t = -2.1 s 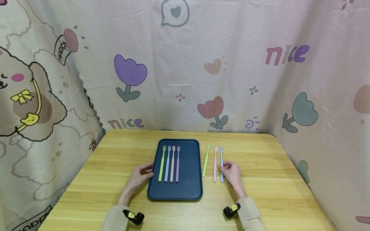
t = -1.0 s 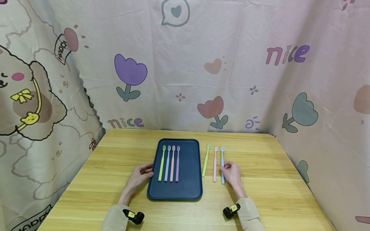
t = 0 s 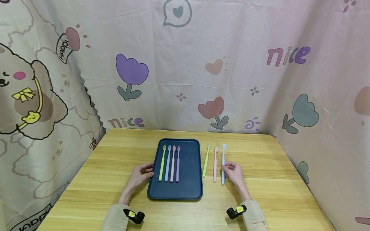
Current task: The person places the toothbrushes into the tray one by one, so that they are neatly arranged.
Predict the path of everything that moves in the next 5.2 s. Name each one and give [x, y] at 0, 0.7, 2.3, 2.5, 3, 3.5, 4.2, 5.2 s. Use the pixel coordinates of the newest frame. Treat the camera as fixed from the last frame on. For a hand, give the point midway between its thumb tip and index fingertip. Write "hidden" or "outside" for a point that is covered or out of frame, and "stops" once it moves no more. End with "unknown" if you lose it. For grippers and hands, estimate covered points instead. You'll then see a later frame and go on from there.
light blue toothbrush: [224, 164] [219, 162] [199, 160] [196, 160] [190, 160] [188, 161] [185, 163] [185, 164]
right hand: [220, 167] [215, 164] [193, 164] [191, 164] [185, 164] [183, 165] stops

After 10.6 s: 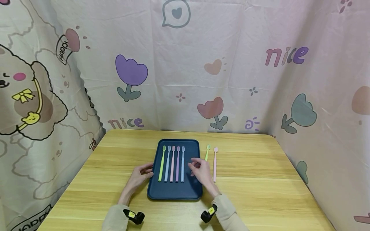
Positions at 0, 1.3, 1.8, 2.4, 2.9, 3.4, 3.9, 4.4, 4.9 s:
right hand: [186, 163] [212, 163] [214, 165] [213, 167] [213, 168] stops

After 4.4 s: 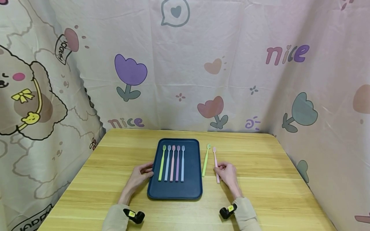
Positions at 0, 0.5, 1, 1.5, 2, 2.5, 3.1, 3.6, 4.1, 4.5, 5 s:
light pink toothbrush: [216, 165] [217, 165] [218, 164] [218, 164] [218, 163] [216, 161] [211, 159] [204, 159] [198, 159] [195, 161] [192, 163]
right hand: [213, 169] [213, 170] [214, 169] [215, 168] [214, 168] [212, 166] [206, 163] [199, 164] [193, 163] [189, 165] [187, 166]

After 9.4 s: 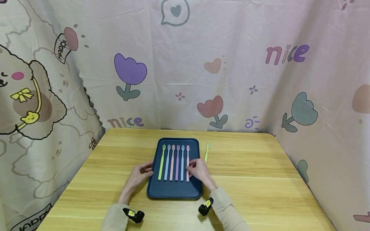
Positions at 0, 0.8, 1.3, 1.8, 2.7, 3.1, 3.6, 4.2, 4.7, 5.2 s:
right hand: [183, 167] [184, 167] [186, 166] [190, 165] [199, 162] [202, 162] stops

